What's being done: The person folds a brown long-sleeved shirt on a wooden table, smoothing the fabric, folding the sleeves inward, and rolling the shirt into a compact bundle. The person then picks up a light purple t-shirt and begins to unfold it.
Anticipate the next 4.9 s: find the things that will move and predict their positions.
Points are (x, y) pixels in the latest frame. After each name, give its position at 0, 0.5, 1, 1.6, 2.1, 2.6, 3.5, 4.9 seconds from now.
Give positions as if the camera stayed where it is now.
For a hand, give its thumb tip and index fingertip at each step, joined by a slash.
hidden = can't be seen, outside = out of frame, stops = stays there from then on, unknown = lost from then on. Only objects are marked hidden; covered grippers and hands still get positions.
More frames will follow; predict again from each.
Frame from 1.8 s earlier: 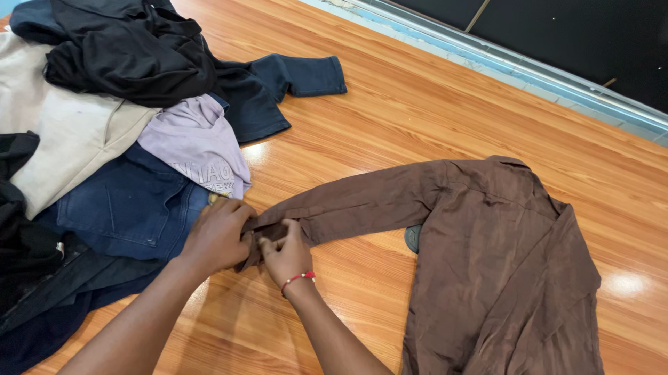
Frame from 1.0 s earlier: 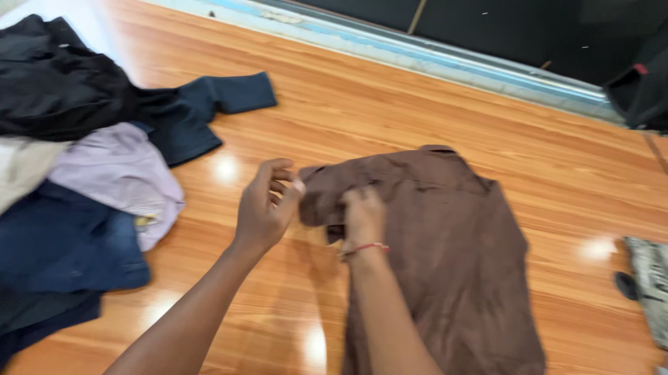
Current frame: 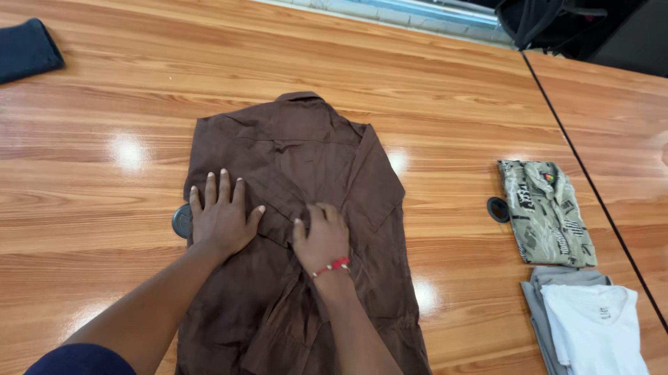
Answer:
brown long-sleeved shirt: (301, 250) (311, 245) (310, 240) (312, 231) (312, 230) (317, 231) (303, 242) (299, 260)
left hand: (261, 210)/(238, 178) (217, 221)/(186, 180) (189, 194)/(188, 181) (201, 186)/(204, 170) (189, 178)/(201, 166) (214, 168)/(198, 163) (252, 208)/(243, 201) (279, 254)/(261, 257)
right hand: (299, 220)/(310, 204) (277, 180)/(295, 168) (288, 173)/(300, 173) (244, 134)/(260, 142) (252, 141)/(263, 145) (242, 149)/(264, 154) (292, 222)/(311, 209) (321, 238)/(330, 254)

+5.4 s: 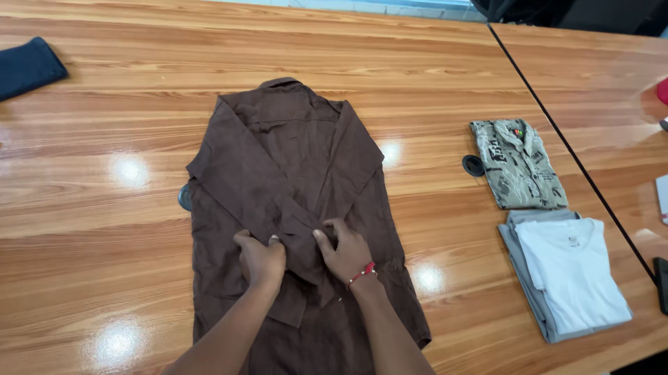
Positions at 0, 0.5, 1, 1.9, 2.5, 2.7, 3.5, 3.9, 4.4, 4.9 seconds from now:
left hand: (276, 237)/(242, 232) (294, 240)/(286, 231) (282, 235)/(280, 204) (253, 206)/(251, 184) (244, 169)/(238, 145) (257, 161)/(249, 134) (256, 157)/(235, 130) (229, 173)/(189, 148) (210, 208)/(177, 178) (210, 186)/(184, 174)
right hand: (315, 230)/(325, 223) (330, 245)/(337, 238) (285, 241)/(301, 216) (280, 223)/(292, 191) (246, 191)/(260, 163) (244, 191)/(260, 161) (242, 190)/(258, 159) (242, 193)/(258, 161) (242, 190)/(260, 160) (183, 255)/(216, 249)

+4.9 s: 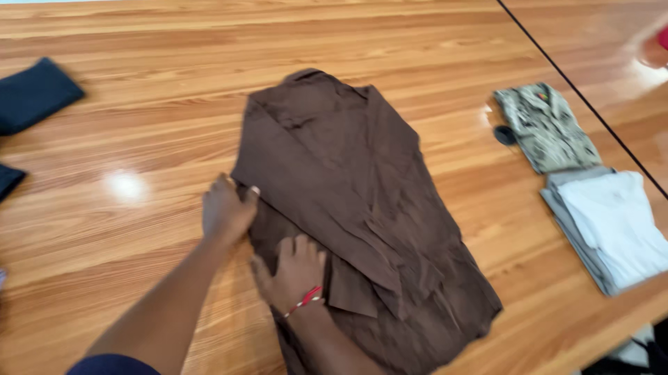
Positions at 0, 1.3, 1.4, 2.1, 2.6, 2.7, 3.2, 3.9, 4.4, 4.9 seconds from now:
brown long-sleeved shirt: (350, 214) (364, 206) (367, 207) (376, 210) (387, 206) (385, 206) (384, 201) (376, 200) (348, 202) (342, 222)
left hand: (257, 189)/(228, 180) (358, 173)/(341, 148) (363, 184)/(345, 160) (381, 242)/(385, 231) (406, 222)/(406, 211) (408, 229)/(404, 217) (386, 240)/(385, 206) (360, 208)/(354, 171) (345, 226)/(323, 188) (270, 207)/(256, 175)
right hand: (254, 261)/(281, 250) (381, 264)/(384, 257) (387, 261)/(389, 256) (393, 274)/(402, 261) (447, 268)/(453, 261) (444, 264)/(451, 254) (380, 267)/(402, 244) (375, 270)/(399, 245) (386, 282)/(396, 245) (380, 253)/(386, 231)

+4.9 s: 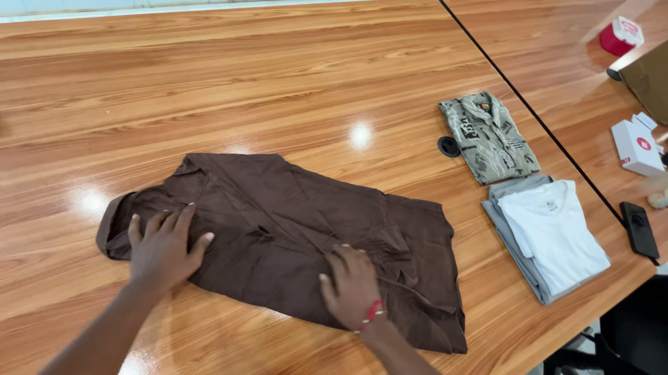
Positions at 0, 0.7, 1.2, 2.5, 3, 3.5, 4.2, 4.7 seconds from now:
brown long-sleeved shirt: (287, 245) (288, 247) (286, 253) (286, 253) (286, 253) (283, 254) (284, 266) (278, 265)
left hand: (208, 235)/(191, 202) (167, 252)/(158, 256) (230, 269)/(218, 233) (325, 262)/(304, 224) (300, 221)/(290, 201) (273, 210)/(282, 164) (267, 204)/(273, 193) (229, 253)/(246, 236)
right hand: (323, 277)/(329, 253) (239, 248)/(242, 241) (241, 269)/(256, 237) (362, 256)/(379, 224) (369, 225)/(370, 212) (383, 206)/(386, 197) (401, 229)/(404, 220) (429, 260)/(427, 253)

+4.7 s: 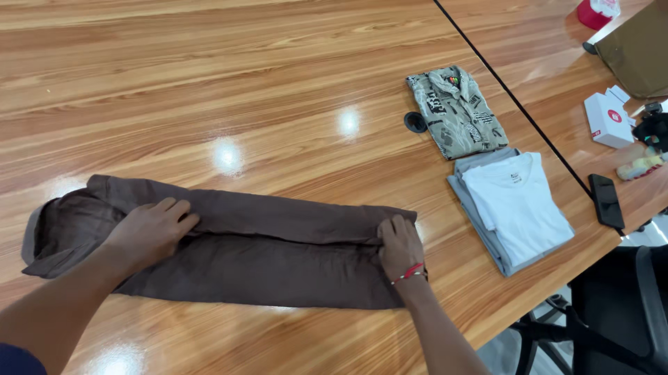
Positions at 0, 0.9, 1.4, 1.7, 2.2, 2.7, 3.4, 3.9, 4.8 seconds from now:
brown long-sleeved shirt: (232, 246) (239, 262) stops
left hand: (176, 235)/(195, 217) (298, 228)/(297, 200) (302, 231)/(295, 198) (301, 231)/(289, 197) (218, 227)/(194, 192) (155, 260)/(118, 204) (159, 210)/(124, 201) (330, 251)/(314, 216) (332, 250)/(310, 219)
right hand: (386, 239)/(382, 231) (304, 225)/(314, 196) (352, 227)/(376, 199) (368, 228)/(395, 203) (243, 227)/(273, 193) (203, 244)/(229, 203) (282, 241)/(308, 210) (350, 244)/(372, 217) (363, 253)/(380, 223)

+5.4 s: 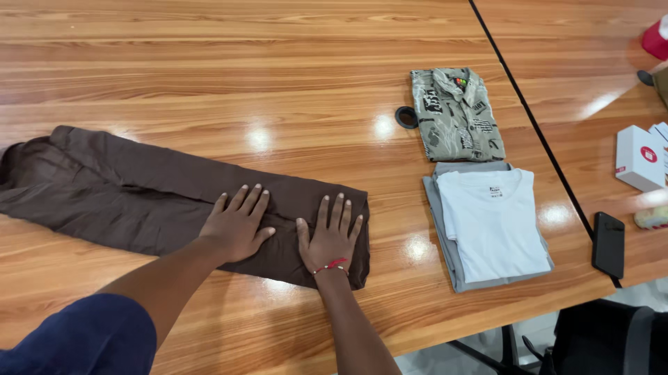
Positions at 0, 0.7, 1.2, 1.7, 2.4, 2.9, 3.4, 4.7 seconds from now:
brown long-sleeved shirt: (190, 208) (190, 208) (186, 206) (176, 206) (165, 207) (165, 213) (160, 207) (163, 206)
left hand: (272, 229)/(264, 192) (272, 230)/(266, 192) (273, 230)/(266, 191) (277, 216)/(278, 202) (263, 182)/(283, 203) (281, 215)/(277, 225) (290, 241)/(289, 230) (251, 218)/(250, 229)
right hand: (300, 220)/(328, 198) (330, 214)/(383, 210) (336, 215)/(351, 219) (332, 204)/(340, 216) (300, 191)/(300, 194) (308, 193)/(303, 194) (326, 208)/(329, 191) (275, 159)/(279, 158)

